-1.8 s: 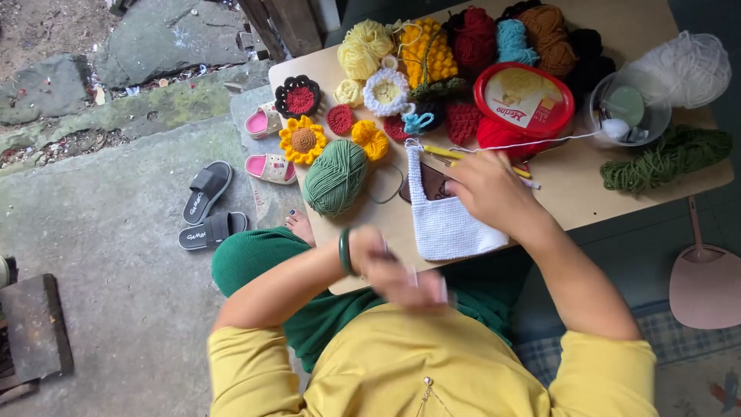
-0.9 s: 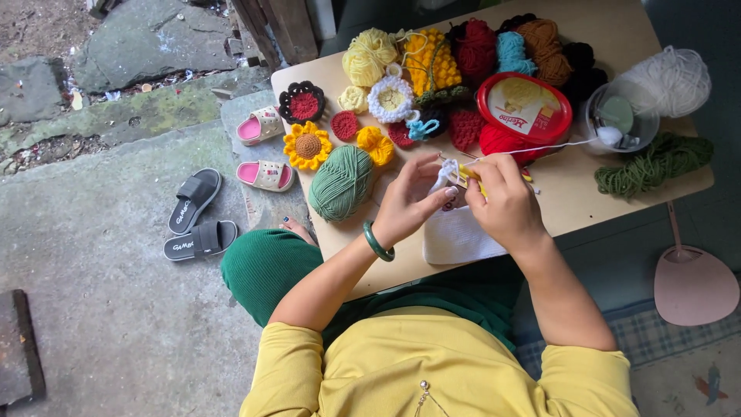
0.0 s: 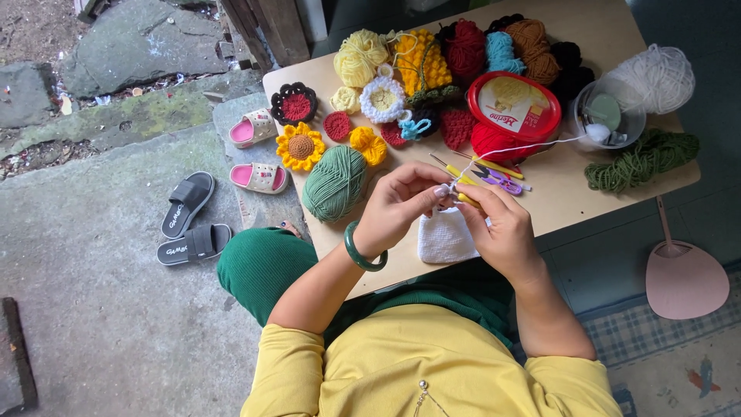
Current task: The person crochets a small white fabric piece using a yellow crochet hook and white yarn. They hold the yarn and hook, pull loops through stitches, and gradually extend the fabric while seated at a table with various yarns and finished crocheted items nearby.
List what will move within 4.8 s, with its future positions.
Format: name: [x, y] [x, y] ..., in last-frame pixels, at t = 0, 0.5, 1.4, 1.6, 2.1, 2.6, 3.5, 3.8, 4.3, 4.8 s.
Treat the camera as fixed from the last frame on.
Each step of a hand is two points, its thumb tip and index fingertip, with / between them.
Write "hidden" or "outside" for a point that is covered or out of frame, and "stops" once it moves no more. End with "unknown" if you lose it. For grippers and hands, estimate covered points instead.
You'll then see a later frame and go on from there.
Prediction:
white crocheted fabric piece: [445, 233] [447, 236] [457, 232] [459, 233] [463, 228] [439, 255] [415, 254] stops
yellow crochet hook: [468, 199] [468, 203] [480, 194] [478, 193] [492, 196] [478, 202] [489, 201] [502, 208] [503, 207] [490, 212]
left hand: [446, 191]/[450, 177] [435, 192]/[444, 143] [450, 193]/[446, 192] [445, 194]/[437, 191] [472, 208]/[467, 176] [456, 206]/[460, 172] [461, 203]/[462, 173] [464, 204]/[462, 172] [460, 203]/[460, 169] [457, 200]/[460, 170]
right hand: [461, 201]/[456, 186] [459, 203]/[448, 186] [480, 196]/[470, 177] [484, 195]/[472, 176] [492, 198]/[485, 175] [477, 205]/[469, 185] [503, 210]/[477, 198] [505, 213]/[475, 197] [500, 212]/[474, 196] [486, 218]/[472, 199]

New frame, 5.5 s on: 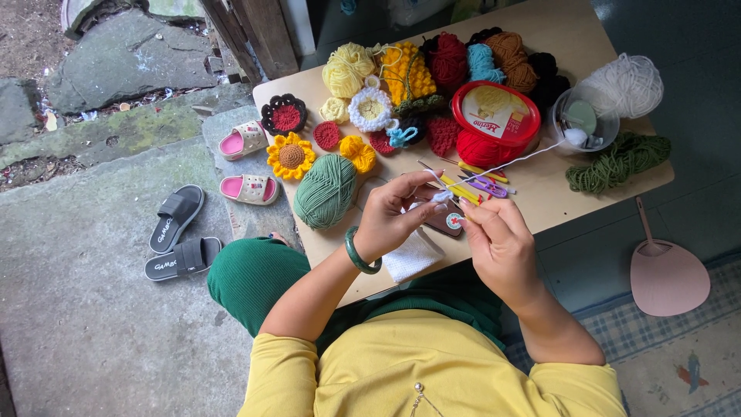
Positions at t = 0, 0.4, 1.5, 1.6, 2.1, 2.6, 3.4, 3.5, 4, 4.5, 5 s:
white crocheted fabric piece: [410, 255] [409, 254] [415, 258] [414, 260] [409, 258] [398, 261] [401, 268] [396, 272] [388, 269] [383, 269] [389, 260]
yellow crochet hook: [472, 217] [473, 216] [468, 229] [467, 226] [481, 223] [484, 228] [469, 224] [473, 223] [480, 225] [483, 226] [477, 229]
left hand: [444, 207]/[442, 174] [443, 206]/[443, 175] [451, 206]/[451, 177] [455, 211]/[452, 172] [444, 206]/[439, 168] [439, 206]/[443, 174] [456, 212]/[454, 178] [452, 212]/[451, 181] [447, 210]/[449, 184] [446, 213]/[452, 194] [454, 226]/[457, 198]
right hand: [465, 217]/[459, 205] [466, 216]/[460, 203] [463, 216]/[462, 205] [464, 214]/[465, 204] [467, 212]/[471, 206] [469, 223]/[469, 216] [471, 216]/[471, 210] [469, 218]/[473, 213] [475, 221]/[474, 218] [477, 228]/[477, 223] [468, 225]/[459, 206]

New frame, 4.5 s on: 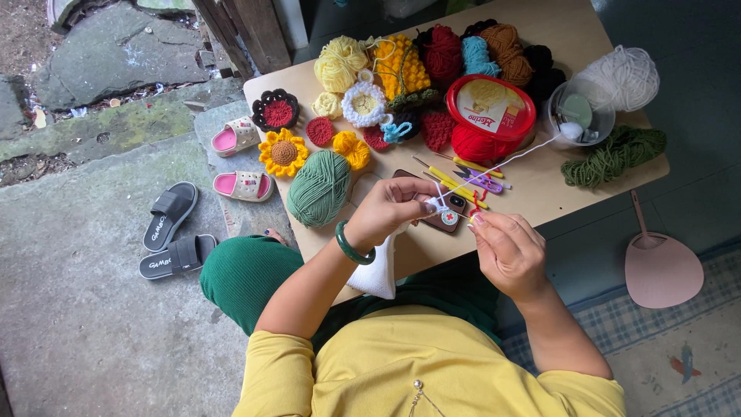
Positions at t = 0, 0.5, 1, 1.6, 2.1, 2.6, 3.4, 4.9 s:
white crocheted fabric piece: [377, 266] [384, 257] [388, 256] [389, 238] [386, 234] [401, 244] [400, 239] [397, 253]
left hand: [441, 210]/[447, 191] [449, 223]/[452, 195] [447, 220]/[450, 194] [445, 214]/[448, 193] [439, 207]/[447, 194] [445, 206]/[446, 186] [440, 203]/[438, 185] [441, 205]/[440, 176]
right hand: [472, 224]/[472, 220] [463, 221]/[454, 202] [476, 225]/[458, 212] [483, 230]/[461, 212] [478, 223]/[457, 208] [472, 220]/[456, 202] [459, 217]/[453, 194] [468, 221]/[461, 211]

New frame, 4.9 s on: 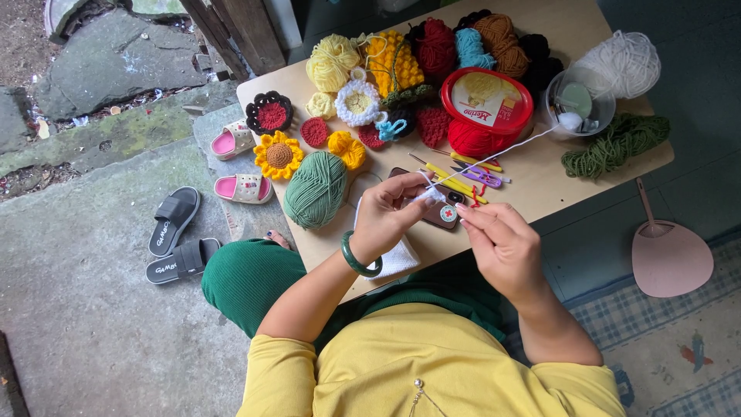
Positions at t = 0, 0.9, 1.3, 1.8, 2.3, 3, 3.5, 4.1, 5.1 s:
white crocheted fabric piece: [394, 253] [398, 260] [389, 263] [378, 267] [386, 259] [387, 243] [382, 235] [381, 233] [412, 254]
left hand: [436, 202]/[434, 174] [450, 212]/[449, 178] [442, 214]/[444, 182] [434, 213]/[443, 192] [449, 227]/[453, 199] [445, 215]/[448, 195] [440, 215]/[448, 200] [441, 212]/[451, 197] [452, 219]/[445, 185]
right hand: [464, 218]/[456, 209] [463, 213]/[464, 194] [470, 216]/[465, 207] [471, 226]/[466, 220] [469, 224]/[459, 206] [481, 227]/[460, 213] [480, 226]/[458, 210] [471, 221]/[456, 204] [467, 227]/[456, 211]

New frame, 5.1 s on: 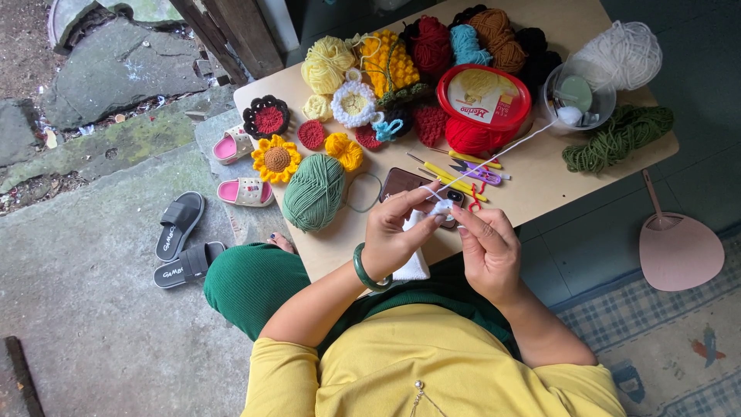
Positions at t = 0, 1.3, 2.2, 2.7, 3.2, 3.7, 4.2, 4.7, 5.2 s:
white crocheted fabric piece: [409, 255] [406, 255] [385, 231] [412, 254] [415, 252] [410, 262] [408, 253] [409, 259] [406, 262]
left hand: [448, 218]/[440, 184] [435, 214]/[440, 197] [439, 220]/[450, 209] [448, 217]/[442, 186] [446, 217]/[447, 201] [448, 221]/[439, 181] [444, 216]/[446, 194] [449, 215]/[442, 175] [445, 224]/[443, 179]
right hand: [464, 226]/[452, 210] [468, 225]/[453, 212] [461, 222]/[454, 200] [460, 223]/[458, 203] [465, 225]/[466, 203] [466, 218]/[460, 208] stops

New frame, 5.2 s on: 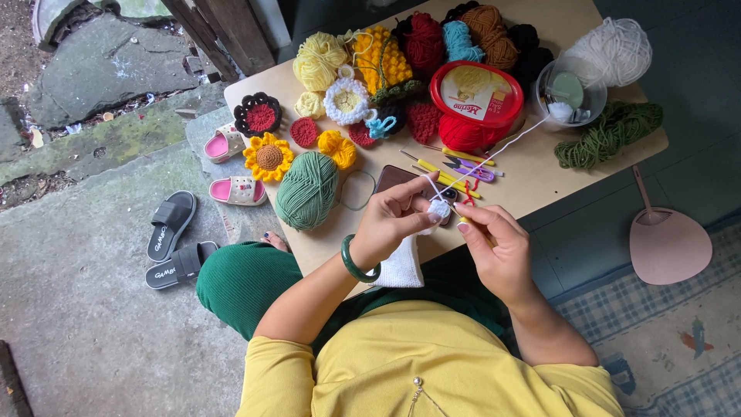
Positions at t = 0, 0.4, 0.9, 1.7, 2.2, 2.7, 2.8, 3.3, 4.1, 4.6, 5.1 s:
white crocheted fabric piece: [401, 259] [395, 267] [405, 260] [382, 229] [380, 228] [379, 228] [380, 228] [377, 228] [407, 262] stops
yellow crochet hook: [468, 224] [464, 227] [474, 228] [487, 234] [469, 226] [469, 226] [469, 226] [469, 227] [468, 224] [464, 222] [459, 218]
left hand: [440, 222]/[437, 177] [440, 227]/[447, 191] [446, 229]/[446, 195] [432, 222]/[446, 210] [433, 219]/[442, 204] [433, 219]/[440, 203] [434, 221]/[442, 205] [435, 221]/[443, 207] [441, 221]/[432, 185] [443, 225]/[438, 181] [441, 219]/[440, 183]
right hand: [461, 222]/[456, 205] [464, 229]/[454, 206] [481, 232]/[458, 221] [480, 235]/[455, 222] [469, 227]/[448, 211] [466, 227]/[448, 211] [467, 228]/[447, 212] [468, 228]/[448, 212] [474, 226]/[450, 212] [465, 225]/[454, 202] [450, 218]/[445, 212]

